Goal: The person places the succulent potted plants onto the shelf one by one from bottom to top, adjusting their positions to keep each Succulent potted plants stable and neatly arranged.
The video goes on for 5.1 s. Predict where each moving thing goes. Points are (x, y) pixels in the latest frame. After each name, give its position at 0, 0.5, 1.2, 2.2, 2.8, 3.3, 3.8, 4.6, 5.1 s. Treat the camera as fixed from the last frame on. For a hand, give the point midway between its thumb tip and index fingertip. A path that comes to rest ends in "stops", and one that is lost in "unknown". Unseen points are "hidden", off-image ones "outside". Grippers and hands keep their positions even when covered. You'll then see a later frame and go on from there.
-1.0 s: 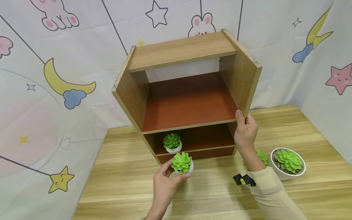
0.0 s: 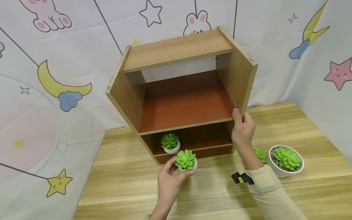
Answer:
small succulent in white pot: (186, 162) (189, 160) (192, 157) (194, 155) (196, 154) (197, 152) (198, 151) (201, 152) (202, 151)
left hand: (184, 162) (187, 160) (191, 157) (192, 154) (193, 153) (195, 151) (196, 150) (199, 151) (199, 150)

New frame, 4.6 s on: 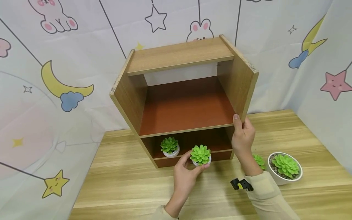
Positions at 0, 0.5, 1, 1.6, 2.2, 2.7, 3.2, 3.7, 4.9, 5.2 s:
small succulent in white pot: (201, 156) (201, 156) (202, 153) (202, 151) (203, 150) (204, 148) (203, 146) (205, 143) stops
left hand: (199, 155) (199, 154) (200, 152) (200, 149) (201, 148) (202, 146) (201, 145) (203, 142) stops

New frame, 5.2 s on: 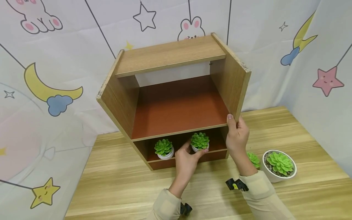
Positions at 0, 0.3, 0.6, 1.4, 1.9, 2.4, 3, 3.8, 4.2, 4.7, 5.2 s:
left hand: (197, 141) (197, 141) (197, 141) (195, 141) (193, 142) (194, 145) (193, 151) (191, 155) (184, 156) (166, 151) (148, 148)

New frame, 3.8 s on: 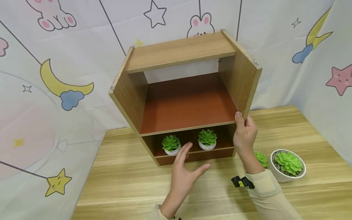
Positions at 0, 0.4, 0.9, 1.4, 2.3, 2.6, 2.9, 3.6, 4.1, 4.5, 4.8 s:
left hand: (198, 152) (191, 152) (173, 147) (156, 142) (138, 138) (135, 133) (135, 129) (135, 126) (135, 124) (138, 124) (139, 125)

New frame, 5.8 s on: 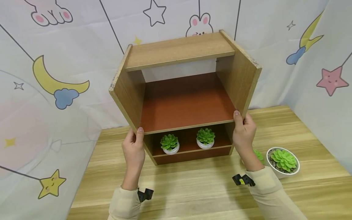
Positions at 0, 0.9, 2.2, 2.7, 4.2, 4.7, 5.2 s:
right hand: (231, 113) (232, 108) (241, 110) (246, 112) (274, 122) (280, 129) (279, 136)

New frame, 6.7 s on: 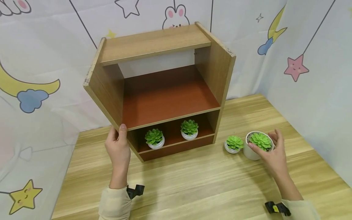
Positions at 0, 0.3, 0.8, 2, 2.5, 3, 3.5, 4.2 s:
right hand: (260, 135) (259, 137) (258, 139) (254, 143) (255, 143) (256, 143) (256, 142) (254, 139)

